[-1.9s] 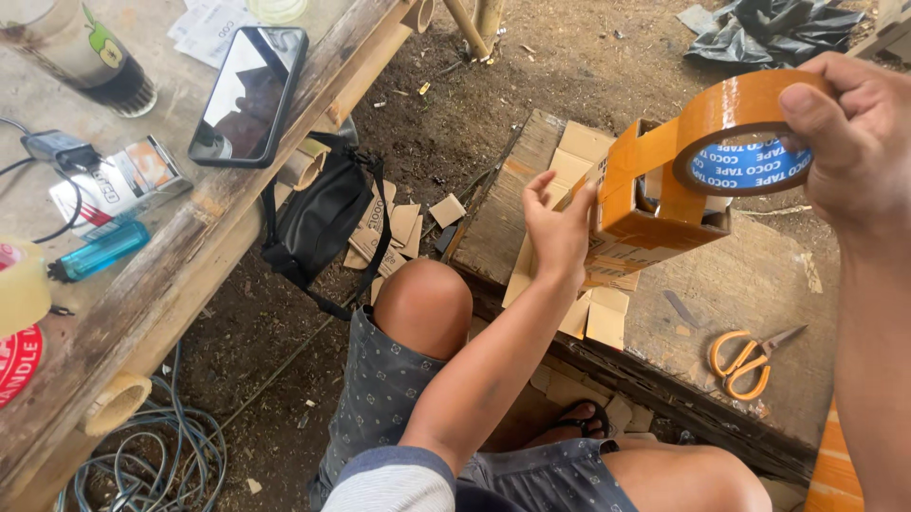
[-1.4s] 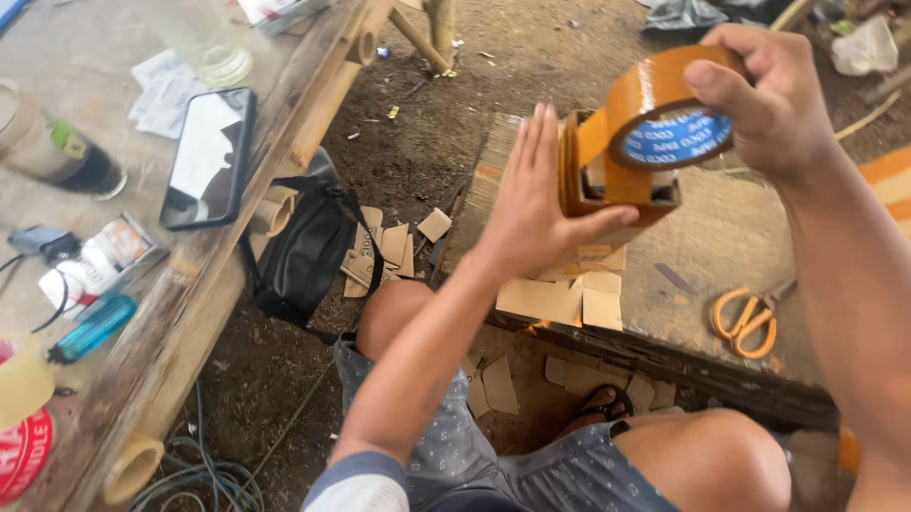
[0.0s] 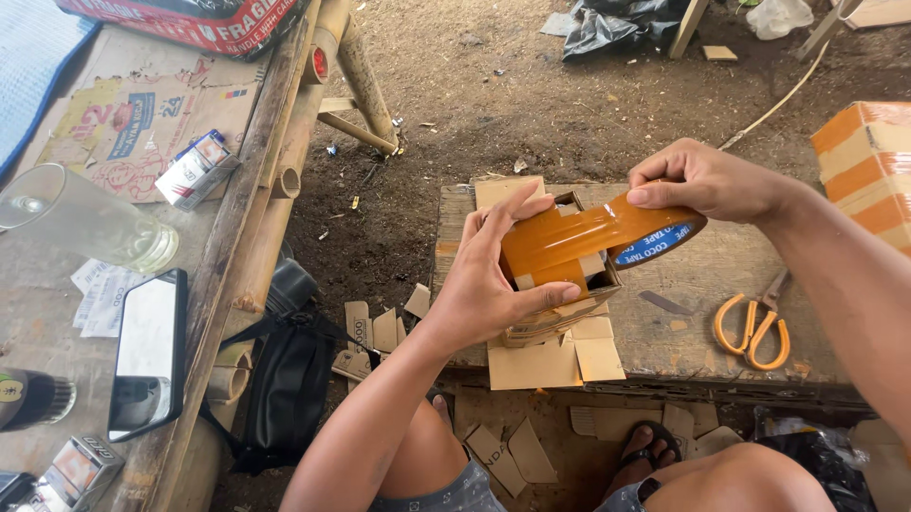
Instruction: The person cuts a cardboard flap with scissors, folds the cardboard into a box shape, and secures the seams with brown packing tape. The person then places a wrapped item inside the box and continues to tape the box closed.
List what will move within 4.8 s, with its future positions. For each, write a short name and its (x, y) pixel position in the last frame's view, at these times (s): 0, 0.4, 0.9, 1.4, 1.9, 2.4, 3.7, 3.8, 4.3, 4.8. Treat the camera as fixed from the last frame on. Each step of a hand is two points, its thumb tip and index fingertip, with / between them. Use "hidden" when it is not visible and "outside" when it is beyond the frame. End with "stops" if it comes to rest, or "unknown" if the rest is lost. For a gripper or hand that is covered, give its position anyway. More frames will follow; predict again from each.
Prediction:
roll of brown packing tape: (655, 232) (665, 189) (657, 240) (630, 298) (605, 312) (610, 317) (574, 317) (574, 317) (580, 320) (586, 316)
small long taped cardboard box: (555, 277) (558, 269) (564, 265) (572, 234) (564, 231) (557, 237) stops
left hand: (578, 298)/(533, 184) (577, 291)/(542, 188) (577, 283)/(545, 174) (586, 267)/(586, 163) (567, 259)/(595, 178) (558, 262)/(613, 222) (570, 248)/(519, 144) (566, 252)/(503, 148) (590, 360)/(564, 285) (608, 353)/(574, 271)
right hand: (633, 197)/(662, 219) (650, 190)/(670, 202) (650, 210)/(670, 233) (644, 269)/(608, 271) (602, 266)/(580, 277) (605, 308)/(586, 304) (589, 249)/(620, 135) (635, 208)/(628, 176) (657, 318)/(668, 309) (630, 268)/(626, 259)

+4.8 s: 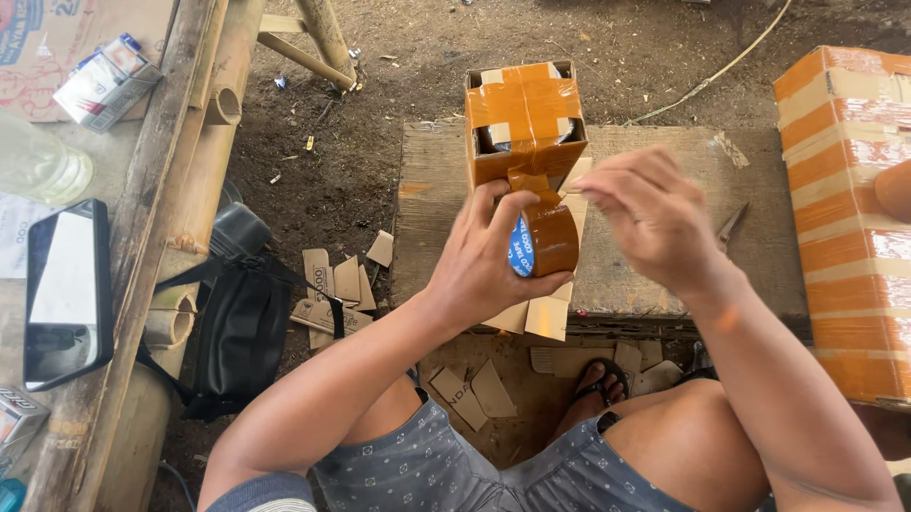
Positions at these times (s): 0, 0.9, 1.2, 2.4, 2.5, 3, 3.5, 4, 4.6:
roll of brown packing tape: (544, 240) (531, 243) (529, 242) (442, 294) (431, 297) (421, 291) (420, 295) (434, 277) (456, 249)
small long taped cardboard box: (524, 145) (524, 145) (524, 145) (524, 145) (524, 145) (524, 145) (502, 167) (471, 127) (468, 244)
small dark cutter blade: (603, 233) (578, 184) (584, 155) (623, 200) (615, 220) (636, 231) stops
left hand: (564, 279)/(534, 197) (551, 281)/(530, 200) (552, 278)/(533, 196) (452, 323)/(486, 251) (445, 324)/(477, 256) (441, 319)/(460, 258) (440, 314)/(458, 256) (335, 252)/(289, 199) (461, 263)/(484, 200)
right hand: (589, 192)/(585, 183) (567, 190)/(555, 182) (545, 186)/(584, 122) (625, 196)/(623, 190) (619, 207)/(622, 190) (480, 130)/(514, 12) (480, 194)/(452, 40) (555, 123)/(596, 16) (509, 213)/(511, 204)

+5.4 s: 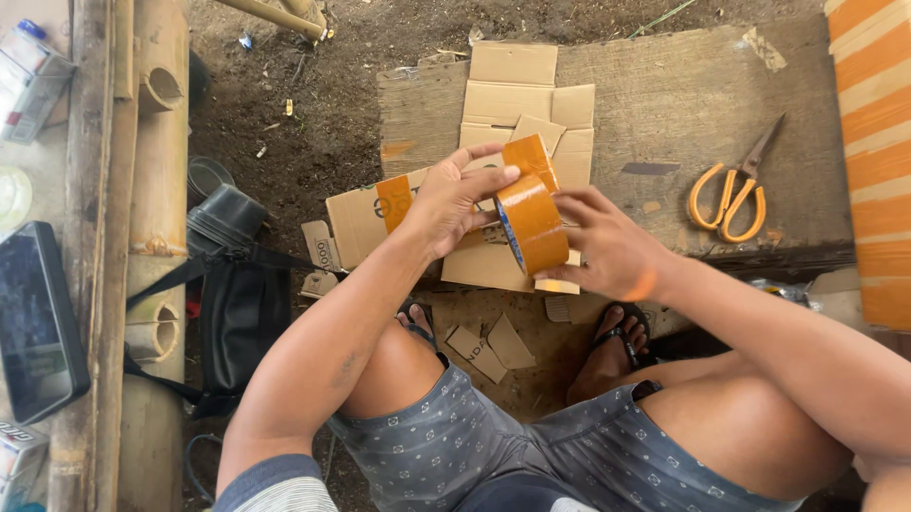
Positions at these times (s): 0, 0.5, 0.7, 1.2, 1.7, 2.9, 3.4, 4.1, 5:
roll of brown packing tape: (531, 225) (575, 249) (551, 243) (563, 234) (563, 238) (556, 245) (557, 247) (558, 249) (543, 263)
small long taped cardboard box: (434, 203) (439, 201) (439, 202) (435, 202) (435, 203) (442, 198) (440, 188) (444, 185) (453, 176)
left hand: (512, 172)/(500, 144) (535, 108)/(518, 79) (527, 112)/(510, 90) (536, 114)/(519, 98) (526, 124)/(497, 80) (514, 232)/(555, 120) (511, 220)/(549, 122) (521, 212)/(559, 153) (521, 229)/(563, 214)
right hand: (538, 279)/(525, 237) (576, 244)/(562, 244) (557, 250)/(541, 238) (570, 232)/(552, 234) (569, 232)/(551, 234) (559, 245)/(544, 243) (560, 245)/(543, 245) (562, 250)/(544, 247) (544, 273)/(532, 257)

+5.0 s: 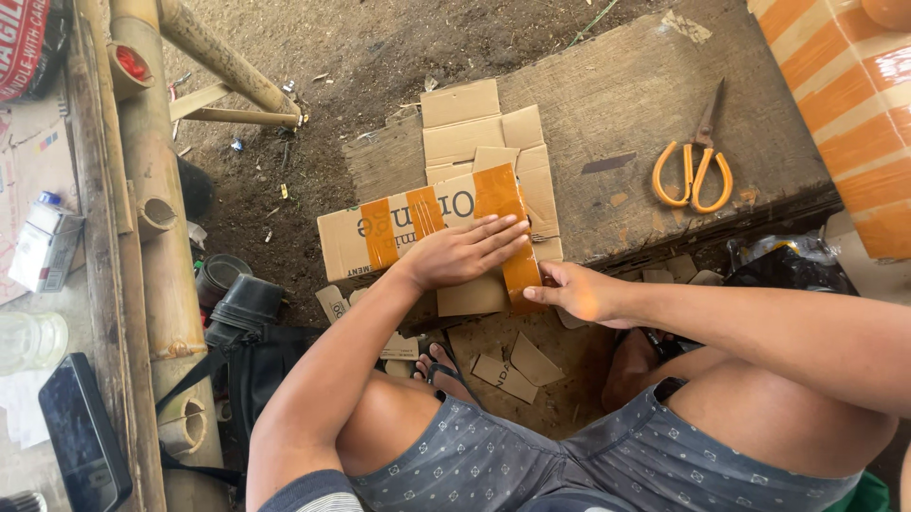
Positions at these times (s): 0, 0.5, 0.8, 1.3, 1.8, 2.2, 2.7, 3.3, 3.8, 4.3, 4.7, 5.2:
roll of brown packing tape: (522, 282) (526, 259) (506, 223) (474, 178) (506, 223) (525, 244) (528, 231) (515, 221) (520, 226) (480, 163) (503, 205) (515, 229)
small long taped cardboard box: (421, 223) (409, 250) (411, 263) (402, 239) (406, 234) (408, 236) (414, 232) (410, 218) (419, 261) (408, 227) (407, 218) (407, 211)
left hand: (495, 255)/(526, 232) (478, 246)/(465, 184) (472, 217)/(467, 186) (486, 249)/(445, 169) (488, 241)/(443, 161) (491, 219)/(439, 155) (480, 203)/(449, 142) (465, 190)/(460, 155) (478, 194)/(468, 182) (503, 236)/(449, 158) (491, 226)/(442, 150) (496, 216)/(441, 143)
right hand: (523, 292)/(512, 278) (529, 254)/(508, 253) (520, 233)/(492, 210) (480, 180)/(473, 176) (509, 216)/(504, 219) (525, 232)/(519, 232) (529, 224)/(521, 224) (509, 220)/(507, 212) (523, 225)/(510, 207) (481, 162)/(471, 163) (497, 178)/(494, 195) (515, 206)/(506, 219)

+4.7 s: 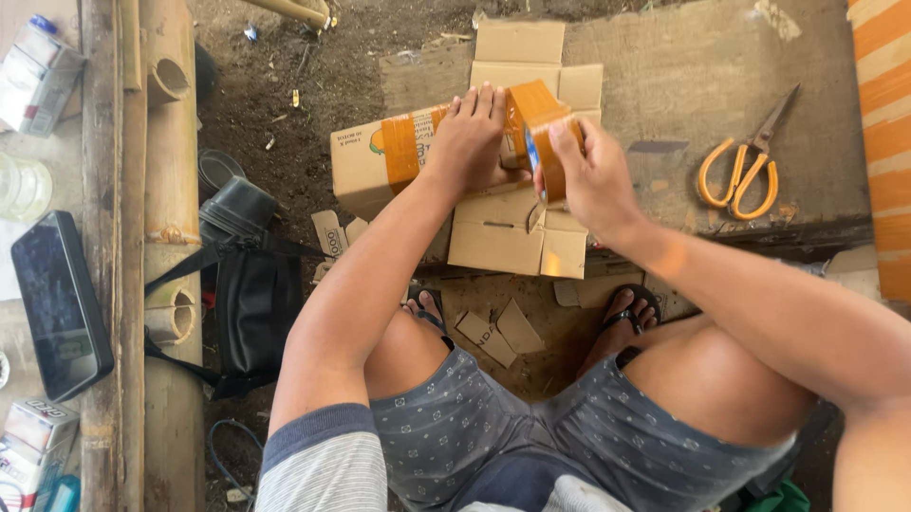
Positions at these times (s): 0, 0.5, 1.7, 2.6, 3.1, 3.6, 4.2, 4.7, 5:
roll of brown packing tape: (554, 156) (557, 185) (566, 187) (550, 153) (558, 182) (552, 215) (552, 234) (558, 226) (559, 221)
small long taped cardboard box: (438, 151) (439, 146) (443, 190) (440, 149) (439, 141) (435, 152) (442, 150) stops
left hand: (523, 180)/(493, 85) (532, 170)/(492, 78) (528, 171)/(575, 120) (531, 163)/(494, 71) (535, 151)/(491, 63) (521, 170)/(544, 71) (526, 167)/(565, 139) (531, 214)/(526, 168) (569, 260)/(564, 178)
right hand: (558, 125)/(546, 144) (565, 162)/(548, 174) (567, 180)/(553, 167) (551, 107)/(542, 131) (560, 145)/(550, 165) (556, 183)/(543, 200) (541, 220)/(538, 220) (571, 266)/(545, 221) (645, 166)/(618, 150)

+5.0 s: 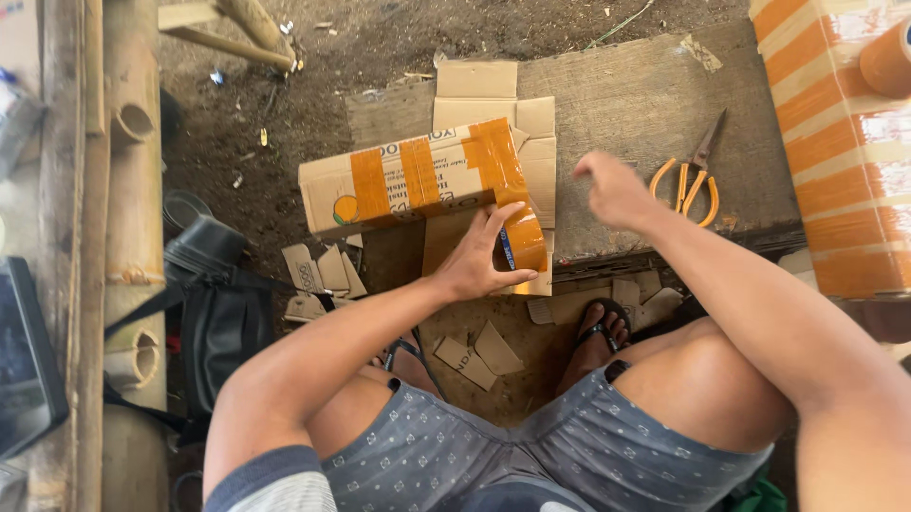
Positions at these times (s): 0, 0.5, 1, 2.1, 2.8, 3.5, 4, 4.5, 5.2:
roll of brown packing tape: (522, 243) (524, 256) (530, 253) (508, 313) (412, 308) (491, 277) (577, 207) (643, 165) (676, 173)
small long taped cardboard box: (408, 178) (408, 178) (408, 178) (407, 175) (405, 179) (413, 206) (413, 206) (413, 203) (386, 146)
left hand: (534, 280)/(523, 203) (534, 275)/(528, 219) (540, 266)/(533, 214) (515, 332)/(531, 292) (429, 326)/(434, 288) (506, 293)/(518, 219) (586, 251)/(579, 126) (528, 218)/(506, 112) (497, 230)/(528, 154)
right hand: (598, 189)/(573, 175) (605, 172)/(604, 167) (547, 197)/(518, 195) (493, 199)/(473, 134) (490, 203)/(470, 130) (536, 164)/(513, 111) (585, 192)/(586, 113) (623, 196)/(618, 114) (559, 134)/(557, 106)

